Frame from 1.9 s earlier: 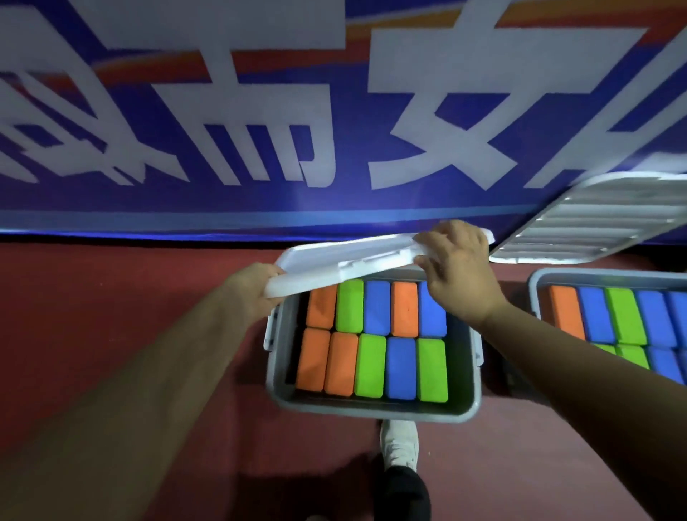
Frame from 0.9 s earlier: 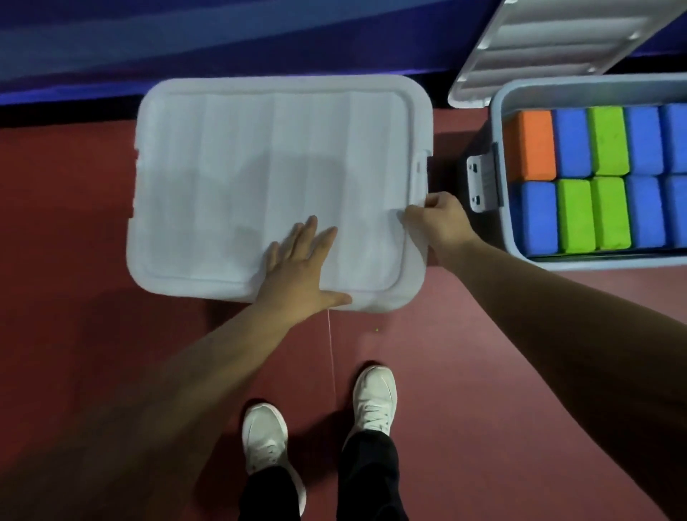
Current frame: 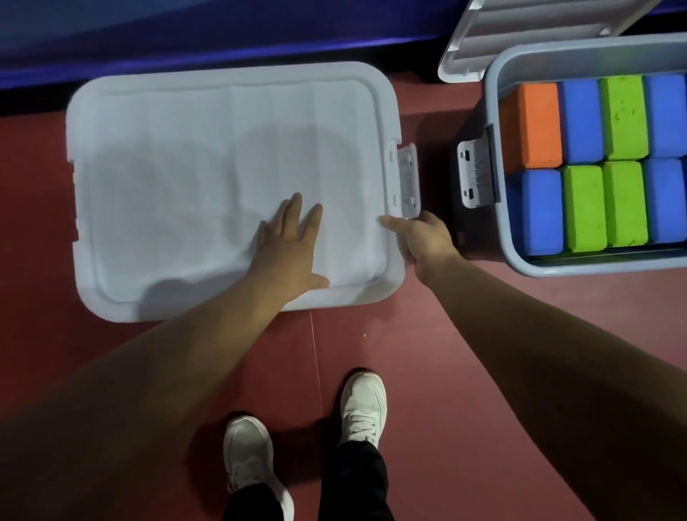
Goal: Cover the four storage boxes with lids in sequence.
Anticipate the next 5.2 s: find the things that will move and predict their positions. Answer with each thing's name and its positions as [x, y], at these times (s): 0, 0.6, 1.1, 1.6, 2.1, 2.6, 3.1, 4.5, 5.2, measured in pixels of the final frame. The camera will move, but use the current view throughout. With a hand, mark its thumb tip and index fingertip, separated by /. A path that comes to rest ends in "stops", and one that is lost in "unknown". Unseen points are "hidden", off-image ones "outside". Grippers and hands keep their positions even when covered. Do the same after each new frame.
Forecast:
white plastic box lid: [236, 190] [239, 193] [256, 184] [264, 185] [251, 189] stops
white plastic box lid: [542, 21] [542, 21] [542, 21] [542, 21] [542, 21] [542, 21] [542, 21] outside [676, 24]
left hand: [329, 278]/[314, 201] [277, 229]/[263, 190] [122, 219]/[69, 191] [99, 217]/[74, 205] outside unknown
right hand: [379, 221]/[396, 216] [345, 204]/[363, 169] [149, 216]/[168, 166] [161, 219]/[174, 170] [18, 5]/outside unknown

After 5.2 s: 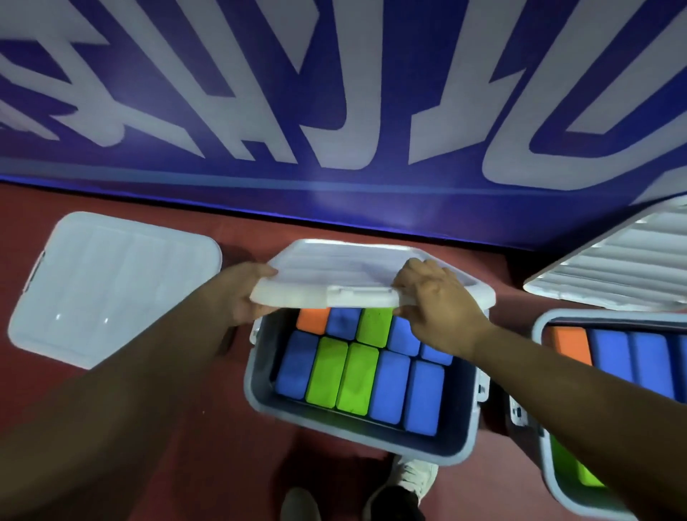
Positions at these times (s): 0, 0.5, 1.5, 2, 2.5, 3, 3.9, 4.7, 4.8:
white plastic box lid: [365, 274] [362, 324] [361, 339] [358, 335] [361, 337] [374, 343] [375, 349] [356, 347] [356, 347]
left hand: [281, 275]/[284, 278] [322, 429]/[328, 409] [393, 449]/[405, 396] [397, 439]/[403, 385] [398, 438]/[403, 386] [284, 362]/[273, 343] [266, 363]/[252, 346] [99, 297]/[139, 238] unknown
right hand: [395, 310]/[394, 289] [393, 371]/[391, 368] [476, 409]/[479, 404] [466, 383]/[482, 384] [479, 386]/[477, 395] [346, 362]/[363, 323] [314, 377]/[328, 333] unknown

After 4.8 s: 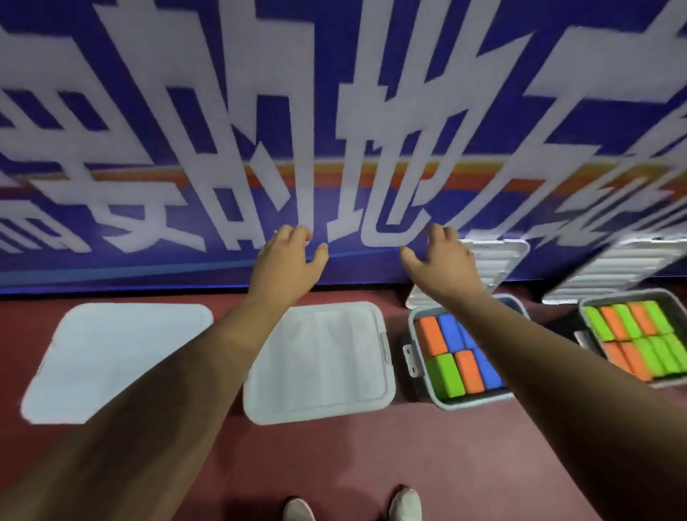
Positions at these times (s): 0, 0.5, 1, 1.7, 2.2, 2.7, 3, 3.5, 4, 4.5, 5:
white plastic box lid: [488, 269] [488, 269] [488, 269] [537, 241] [495, 257] [503, 272] [518, 278] [553, 298] [547, 353] [504, 355] [495, 341]
left hand: [321, 244]/[308, 239] [560, 197]/[521, 172] [674, 256]/[635, 243] [517, 221]/[508, 221] [481, 244]/[476, 242] [471, 265]/[456, 270] [475, 290]/[475, 292] [532, 317]/[503, 307] [569, 370]/[539, 346] [538, 380]/[513, 355] [533, 367]/[501, 344]
right hand: [403, 246]/[426, 232] outside outside [593, 234]/[590, 232] [510, 244]/[509, 242] [517, 269]/[514, 264] [547, 270]/[547, 259] [576, 313]/[565, 301] [599, 365]/[578, 354] [554, 357]/[557, 360] [539, 340]/[540, 342]

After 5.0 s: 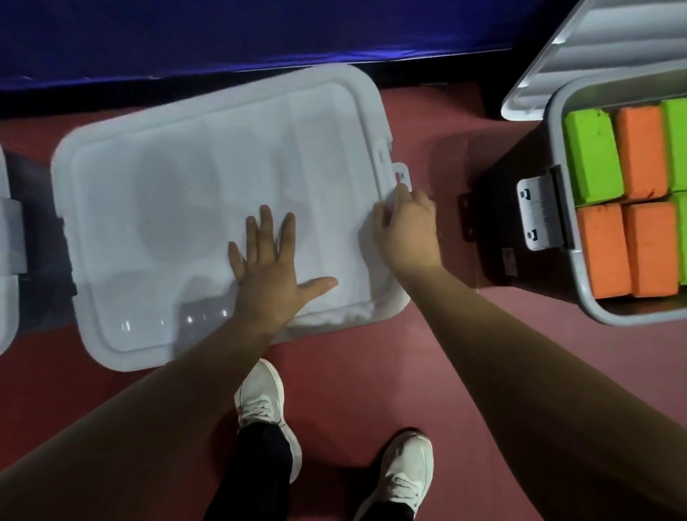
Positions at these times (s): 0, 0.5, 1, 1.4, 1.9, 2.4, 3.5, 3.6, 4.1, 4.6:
white plastic box lid: [228, 217] [230, 217] [222, 218] [242, 212] [245, 209] [259, 215] stops
left hand: [335, 279]/[289, 220] [332, 291]/[294, 223] [198, 261]/[188, 238] [104, 239]/[61, 249] [89, 256]/[73, 255] outside unknown
right hand: [384, 208]/[393, 210] [373, 215]/[397, 225] [236, 222]/[256, 186] [168, 262]/[174, 198] [169, 260]/[177, 199] [76, 172]/[148, 138] unknown

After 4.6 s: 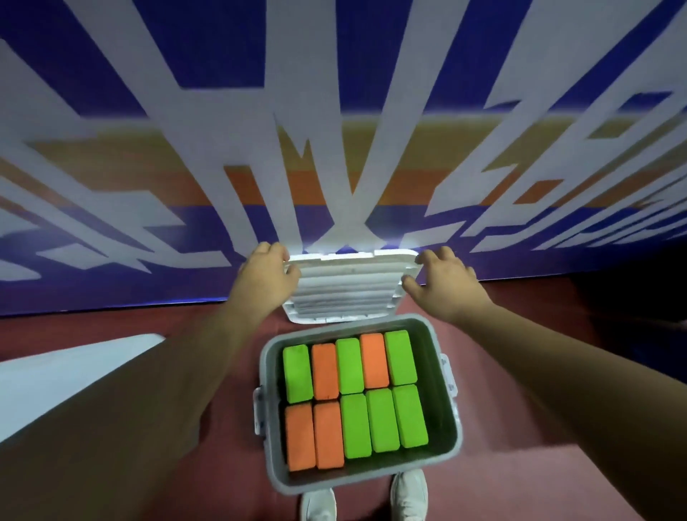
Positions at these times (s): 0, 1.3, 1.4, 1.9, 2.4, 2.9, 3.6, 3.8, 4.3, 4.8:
white plastic box lid: [349, 286] [347, 323] [340, 324] [355, 365] [342, 388] [343, 383] [358, 392] [361, 398] [356, 392] [353, 395]
left hand: [289, 267]/[283, 261] [313, 363]/[309, 360] [326, 378]/[316, 380] [374, 469]/[336, 429] [417, 450]/[396, 399] [422, 445]/[401, 391] [404, 423]/[394, 399] [334, 419]/[325, 405] [283, 414]/[264, 424] [277, 420]/[253, 403]
right hand: [406, 275]/[420, 261] [415, 329]/[441, 315] [413, 335]/[417, 359] [448, 434]/[438, 397] [446, 402]/[450, 400] [437, 393]/[452, 387] [431, 396]/[439, 377] [378, 400]/[384, 374] [299, 429]/[318, 381] [299, 427]/[317, 381]

